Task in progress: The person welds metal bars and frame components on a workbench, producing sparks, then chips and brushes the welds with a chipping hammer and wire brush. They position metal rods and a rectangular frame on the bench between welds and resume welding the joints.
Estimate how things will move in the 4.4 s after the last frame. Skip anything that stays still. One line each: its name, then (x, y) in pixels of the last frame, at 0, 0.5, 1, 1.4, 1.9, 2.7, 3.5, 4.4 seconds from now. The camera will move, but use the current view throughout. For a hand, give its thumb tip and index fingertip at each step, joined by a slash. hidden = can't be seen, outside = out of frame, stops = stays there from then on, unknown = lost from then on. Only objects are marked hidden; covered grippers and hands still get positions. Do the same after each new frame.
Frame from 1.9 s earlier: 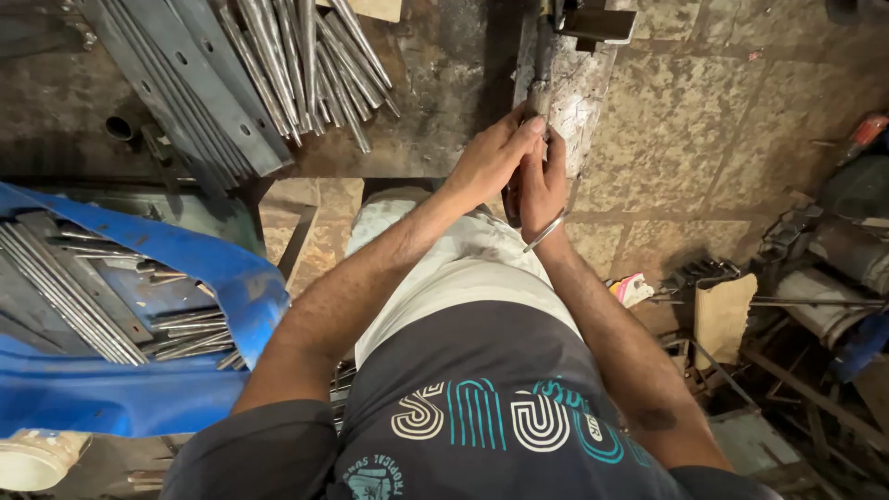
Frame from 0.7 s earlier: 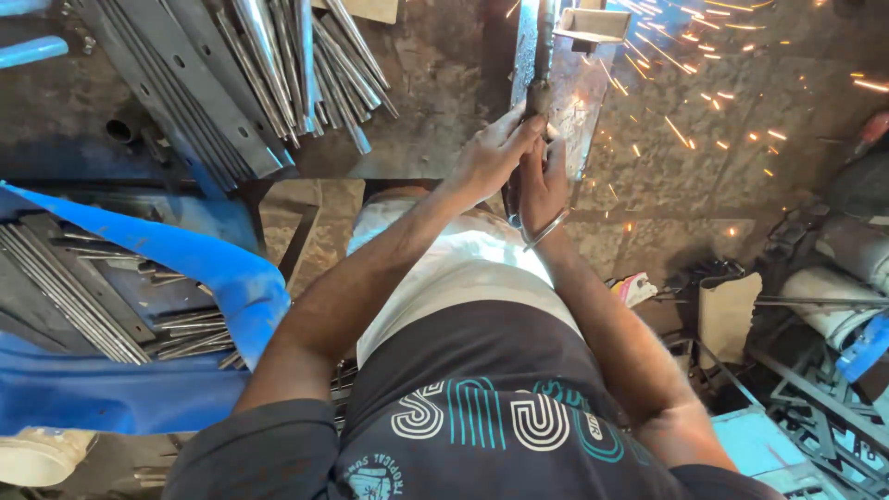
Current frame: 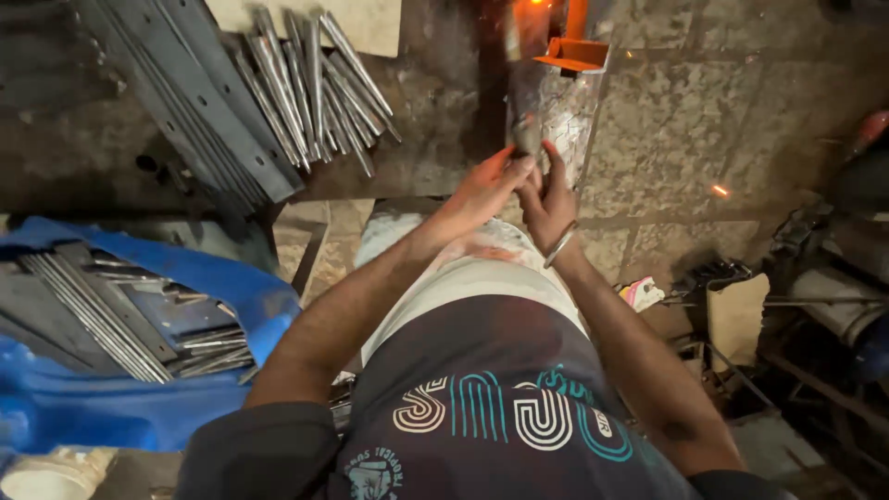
MIG welding torch with cable: (528, 136) (584, 206) (615, 155) (609, 137) (602, 129) (600, 133) (593, 132) (808, 121)
left hand: (528, 161)/(537, 165) (587, 246)/(587, 226) (606, 171)/(591, 169) (597, 147)/(584, 139) (593, 143)/(584, 136) (590, 148)/(578, 142) (575, 142)/(579, 142) (574, 164)/(571, 161)
right hand: (520, 179)/(547, 142) (579, 237)/(600, 192) (609, 182)/(608, 172) (603, 153)/(590, 151) (596, 152)/(588, 158) (601, 161)/(587, 158) (584, 156)/(586, 161) (788, 161)/(753, 168)

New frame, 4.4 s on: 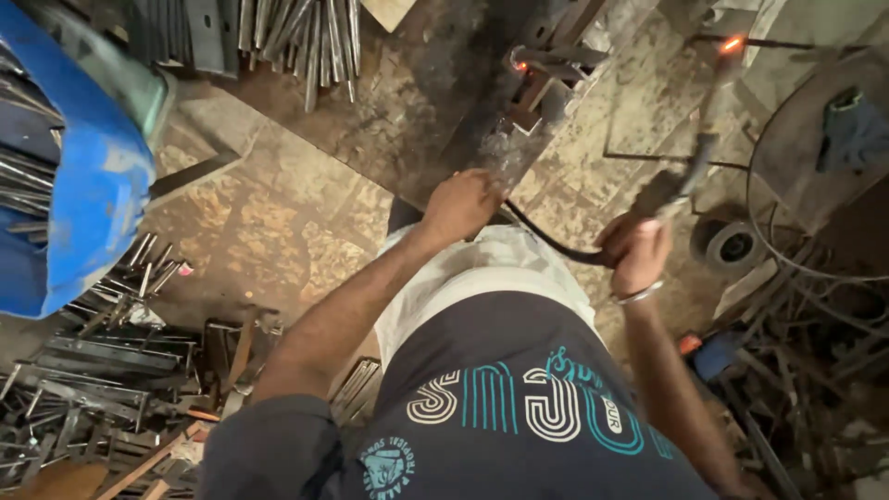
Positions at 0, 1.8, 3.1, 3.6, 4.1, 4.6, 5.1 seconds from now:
MIG welding torch with cable: (670, 194) outside (237, 108) stops
left hand: (500, 194)/(497, 191) (332, 92)/(342, 72) (306, 80)/(327, 73) stops
right hand: (654, 221)/(630, 223) outside (253, 76)/(224, 68) (254, 77)/(219, 57) (248, 82)/(221, 63) (250, 76)/(215, 62) (247, 75)/(216, 60)

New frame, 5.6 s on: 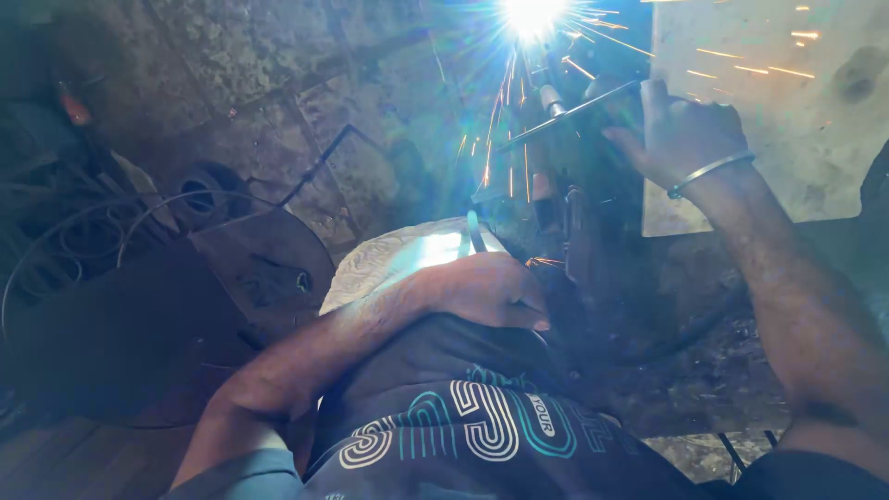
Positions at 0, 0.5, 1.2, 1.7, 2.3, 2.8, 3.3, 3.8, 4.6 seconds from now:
MIG welding torch with cable: (600, 92) (600, 91) (808, 182) outside (742, 373) (725, 362) (635, 440) stops
T-handle clamp screw: (571, 112) (571, 112) (571, 112) (571, 112) (571, 112) (571, 112) (588, 312) (550, 352) (543, 248)
left hand: (539, 328)/(540, 325) (537, 330)/(538, 324) (531, 320)/(524, 305) (498, 318)/(500, 297) (519, 322)/(519, 307) (501, 260)/(499, 249) (646, 314)/(660, 279) (578, 317)/(606, 282) (548, 323)/(581, 292)
right hand: (612, 135)/(659, 94) (612, 133)/(654, 87) (772, 223)/(806, 201) outside/(768, 475) (722, 351)/(737, 359) (685, 342)/(708, 359) (631, 397)/(677, 375) (560, 429)/(568, 413) (559, 242)/(573, 225)

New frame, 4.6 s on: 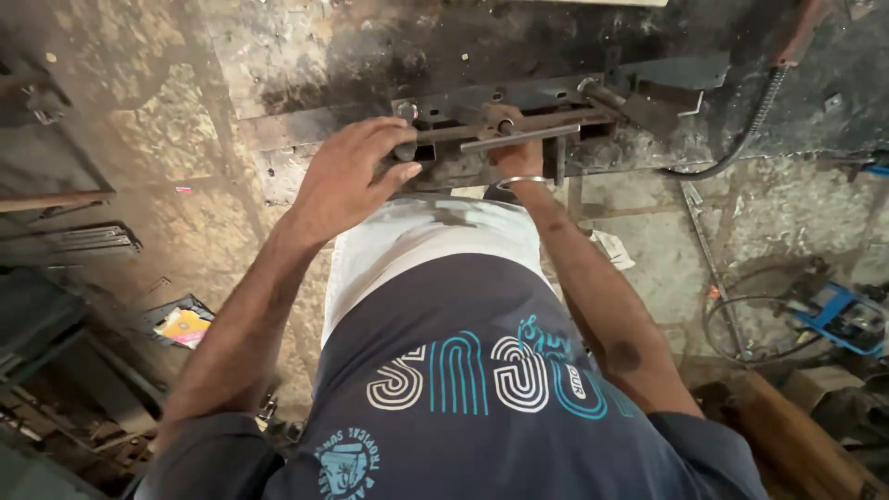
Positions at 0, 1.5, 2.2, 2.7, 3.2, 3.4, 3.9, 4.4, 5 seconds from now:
flat steel bar with two welded rods: (486, 100) (486, 100) (478, 191) outside outside outside outside outside outside
pivoting steel welding jig: (493, 135) (493, 135) (477, 229) (504, 211) stops
T-handle clamp screw: (520, 137) (515, 288) stops
left hand: (415, 175)/(408, 139) (271, 150)/(280, 162) (433, 197)/(419, 177) outside unknown
right hand: (498, 123)/(496, 104) (605, 122)/(621, 134) (504, 199)/(503, 166) outside (608, 44)/outside (593, 50)/outside (586, 51)/outside outside outside

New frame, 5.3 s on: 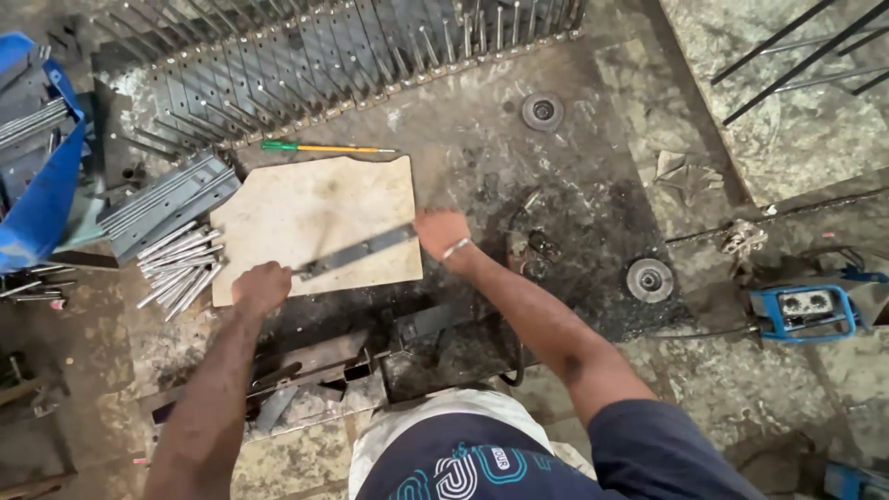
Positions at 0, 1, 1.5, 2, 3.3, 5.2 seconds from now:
left hand: (285, 268)/(277, 276) (352, 203)/(329, 198) (357, 205)/(329, 199) (351, 201)/(321, 195) unknown

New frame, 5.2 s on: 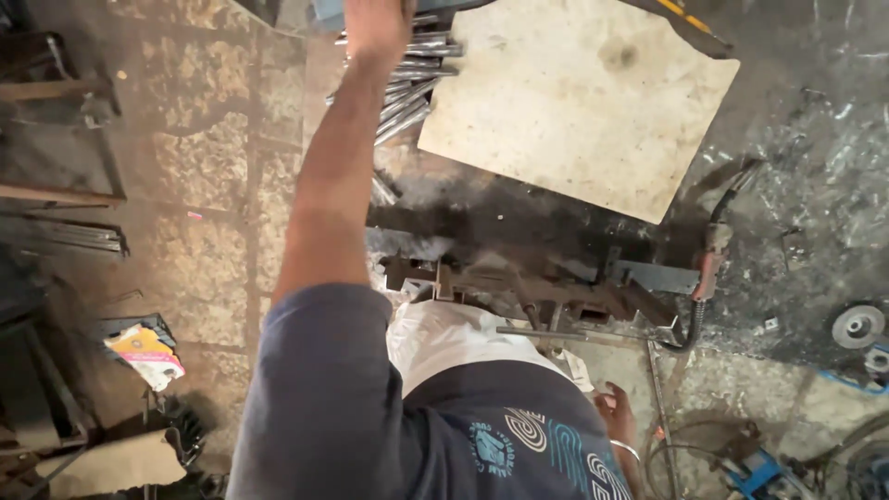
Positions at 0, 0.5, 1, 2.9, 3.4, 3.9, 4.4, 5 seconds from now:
pivoting steel welding jig: (514, 287) (514, 287) (514, 287) (514, 287) (514, 287) (564, 213) (582, 225) (588, 227)
T-handle clamp screw: (542, 333) (542, 333) (542, 333) (542, 333) (542, 333) (542, 333) (542, 333) (623, 267)
flat grey steel bar with holes: hidden hidden (567, 167) (556, 204) (542, 186) (528, 169) (586, 190) (602, 203)
short shiny steel rod: hidden (678, 370) (643, 165) hidden hidden hidden hidden hidden
right hand: (597, 395)/(609, 383) (660, 401)/(665, 392) (627, 168)/(646, 152) (614, 222)/(622, 212) (558, 262)/(564, 258) (530, 214)/(577, 240) (543, 208)/(588, 207) (562, 245)/(599, 252)

